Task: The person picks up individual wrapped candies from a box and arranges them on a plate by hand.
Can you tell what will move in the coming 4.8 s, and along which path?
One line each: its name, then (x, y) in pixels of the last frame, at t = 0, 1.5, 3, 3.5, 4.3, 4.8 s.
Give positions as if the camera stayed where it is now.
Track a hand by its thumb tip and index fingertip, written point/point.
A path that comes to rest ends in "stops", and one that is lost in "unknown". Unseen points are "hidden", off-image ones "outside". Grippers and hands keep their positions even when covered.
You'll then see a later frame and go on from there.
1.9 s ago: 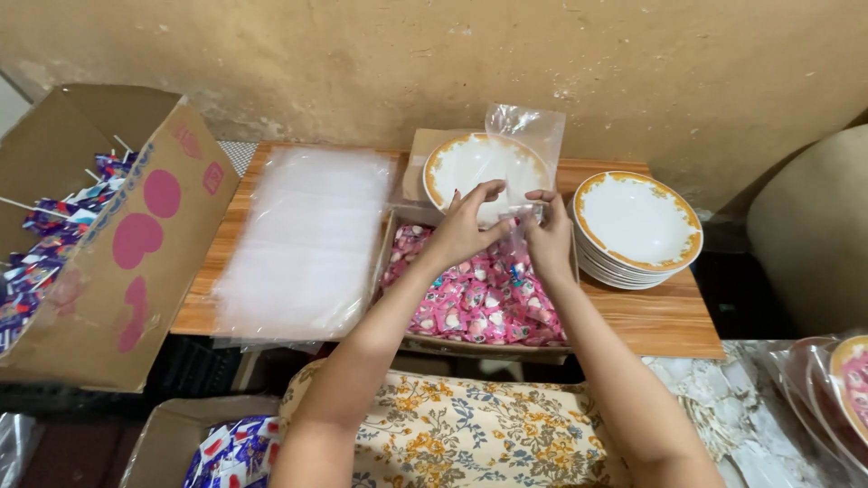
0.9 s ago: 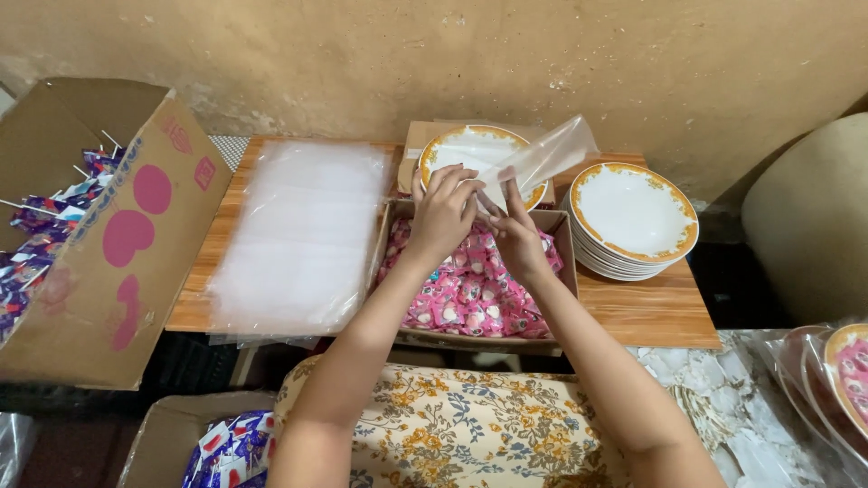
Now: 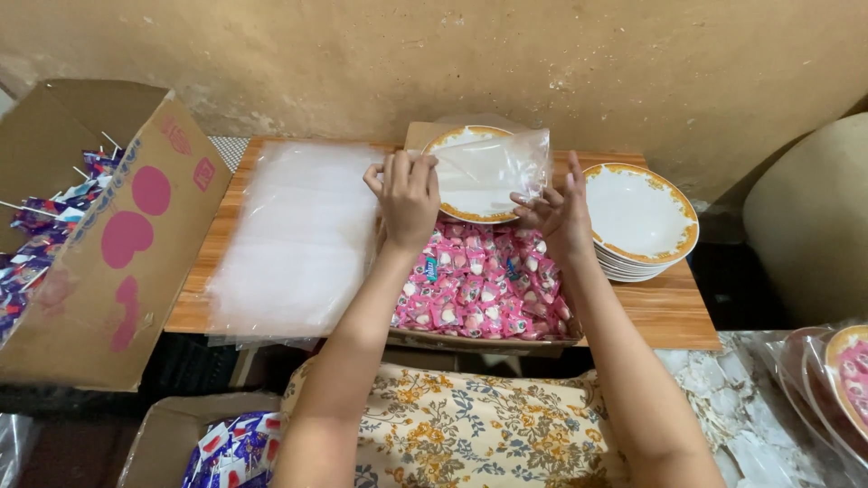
white plate with gold floral rim: (481, 174) (481, 174) (491, 252) (488, 248) (489, 218) (485, 219)
left hand: (429, 160)/(437, 165) (437, 182)/(437, 159) (445, 172)/(437, 161) (441, 162)/(432, 166) (432, 179)/(427, 165) (428, 179)/(426, 169)
right hand: (570, 176)/(571, 154) (549, 180)/(572, 162) (547, 232)/(540, 224) (539, 233)/(528, 221) (537, 214)/(552, 189) (535, 215)/(534, 190)

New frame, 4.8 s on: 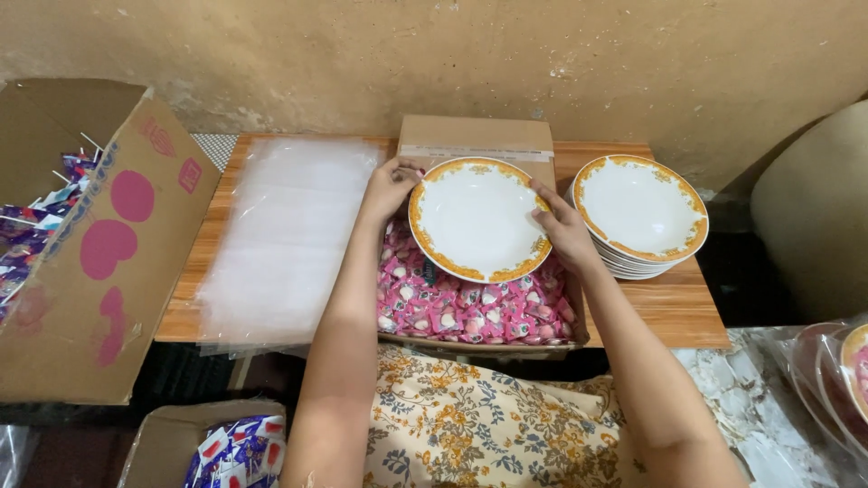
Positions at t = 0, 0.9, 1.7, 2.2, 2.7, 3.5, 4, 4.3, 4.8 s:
white plate with gold floral rim: (481, 220) (485, 170) (488, 175) (489, 168) stops
pink wrapped candy: hidden hidden hidden hidden hidden (453, 204) (471, 199) (471, 199) (470, 187)
pink wrapped candy: hidden hidden hidden hidden hidden (494, 225) (505, 208) (504, 206) (502, 195)
left hand: (422, 176)/(420, 166) (431, 171)/(426, 152) (426, 162)/(410, 149) (415, 209)/(421, 212) (437, 271)/(447, 257) (452, 223)/(454, 205) (454, 206)/(472, 187) (464, 203)/(474, 200) (464, 202)/(466, 188)
right hand: (534, 213)/(533, 186) (534, 189)/(555, 173) (536, 198)/(558, 182) (536, 221)/(531, 225) (479, 283)/(473, 262) (506, 239)/(498, 221) (518, 218)/(502, 205) (516, 209)/(507, 202) (511, 201)/(512, 196)

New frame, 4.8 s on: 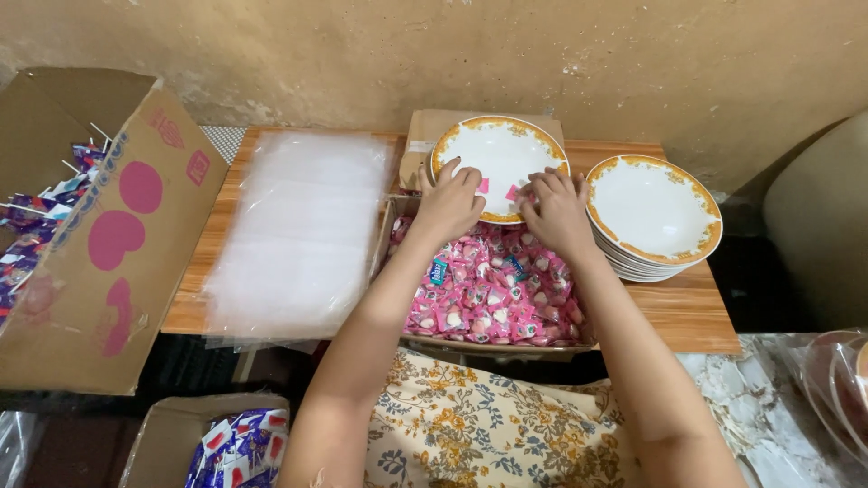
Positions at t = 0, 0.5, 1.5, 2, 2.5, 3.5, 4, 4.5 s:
pink wrapped candy: (481, 186) (483, 175) (488, 151) stops
pink wrapped candy: (514, 194) (513, 185) (501, 152) stops
pink wrapped candy: hidden hidden hidden hidden hidden hidden (453, 248) (463, 223)
pink wrapped candy: hidden hidden hidden hidden hidden hidden (514, 247) (520, 229)
left hand: (475, 200)/(477, 186) (481, 198)/(485, 185) (485, 170)/(489, 152) (470, 167)/(476, 153) (447, 257)/(447, 253) (457, 283)/(460, 274) (453, 267)/(452, 262) (460, 230)/(465, 215)
right hand: (523, 200)/(524, 195) (517, 205)/(516, 193) (501, 174)/(499, 156) (520, 165)/(516, 147) (517, 302)/(513, 295) (501, 289)/(494, 286) (507, 263)/(511, 253) (514, 238)/(514, 223)

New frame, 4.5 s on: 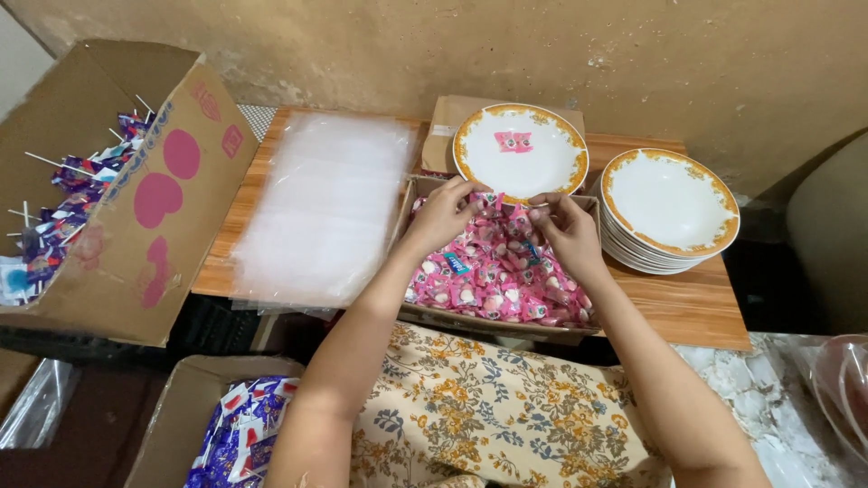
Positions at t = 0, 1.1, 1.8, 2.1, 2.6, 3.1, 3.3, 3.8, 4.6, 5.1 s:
pink wrapped candy: (483, 199) (487, 165) (487, 146) (490, 142) (482, 138) (486, 134) (485, 127) (491, 128) (490, 145) (490, 145)
pink wrapped candy: (538, 207) (562, 185) (561, 154) (554, 147) (551, 149) (551, 144) (547, 135) (541, 130) (546, 142) (546, 142)
left hand: (480, 206)/(486, 192) (486, 162)/(481, 152) (481, 142)/(484, 140) (491, 153)/(493, 142) (507, 173)/(497, 161) (507, 168)/(497, 155) (501, 166)/(494, 147) (502, 163)/(500, 136) (520, 189)/(516, 177) (508, 238)/(504, 235)
right hand: (533, 215)/(533, 201) (557, 190)/(564, 179) (561, 171)/(563, 155) (558, 163)/(557, 145) (560, 154)/(555, 148) (550, 163)/(549, 152) (548, 160)/(546, 147) (545, 163)/(545, 139) (544, 191)/(543, 176) (533, 220)/(535, 215)

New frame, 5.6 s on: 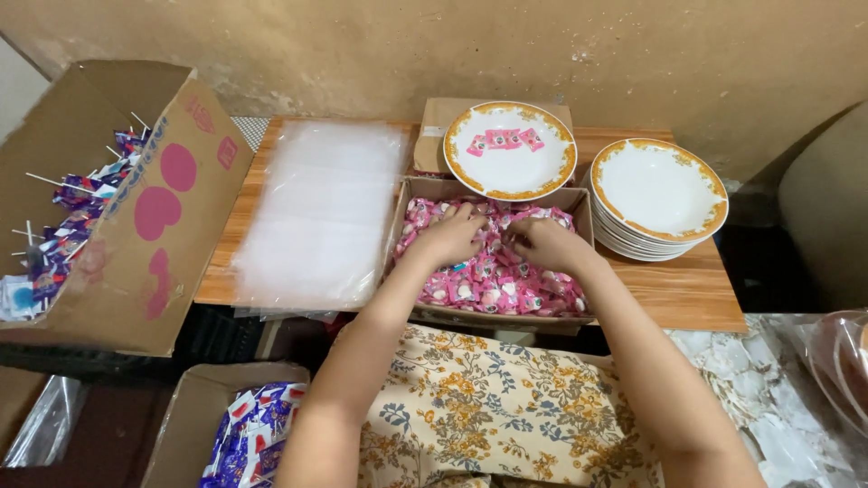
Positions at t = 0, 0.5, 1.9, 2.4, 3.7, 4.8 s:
pink wrapped candy: hidden hidden hidden (466, 197) (494, 178) (494, 178)
pink wrapped candy: hidden hidden hidden (533, 210) (545, 174) (517, 174)
pink wrapped candy: hidden hidden hidden hidden (466, 167) (474, 151)
left hand: (481, 244)/(482, 229) (465, 272)/(476, 243) (448, 233)/(457, 222) (461, 217)/(468, 186) (465, 175)/(470, 161) (483, 183)/(483, 177)
right hand: (521, 253)/(516, 244) (496, 285)/(492, 261) (532, 236)/(524, 224) (533, 229)/(526, 223) (549, 183)/(551, 175) (542, 158)/(540, 155)

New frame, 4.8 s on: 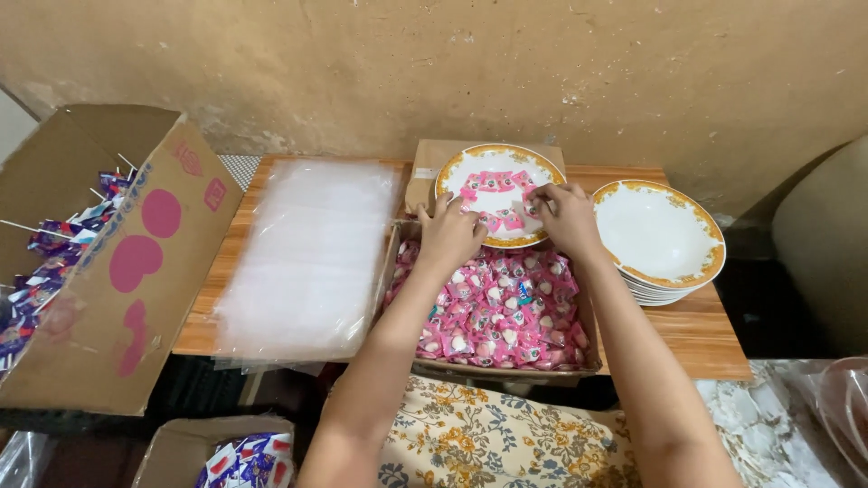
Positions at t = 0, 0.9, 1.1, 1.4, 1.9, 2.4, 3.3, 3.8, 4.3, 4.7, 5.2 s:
pink wrapped candy: (492, 222) (498, 221) (499, 221) (499, 221) (504, 224) (500, 209) stops
pink wrapped candy: (511, 220) (514, 216) (514, 215) (516, 216) (516, 220) (523, 217) (516, 216) (518, 200) stops
pink wrapped candy: (468, 197) (477, 203) (479, 205) (482, 207) hidden hidden hidden (480, 205) (481, 209) (482, 209) hidden
left hand: (478, 229)/(477, 222) (487, 223)/(488, 213) (478, 204)/(489, 194) (473, 203)/(478, 192) (494, 219)/(502, 222) (495, 219)/(500, 214) (482, 209)/(489, 199) (471, 206)/(480, 202) (480, 216)/(473, 203) (473, 213)/(480, 213) (487, 215)/(495, 209)
right hand: (537, 204)/(534, 201) (533, 214)/(525, 204) (532, 214)/(524, 204) (533, 215)/(523, 205) (533, 219)/(520, 213) (532, 220)/(531, 214) (528, 217)/(520, 214) (529, 220)/(523, 205) (534, 215)/(524, 201) (544, 210)/(539, 206) (535, 213)/(528, 205)

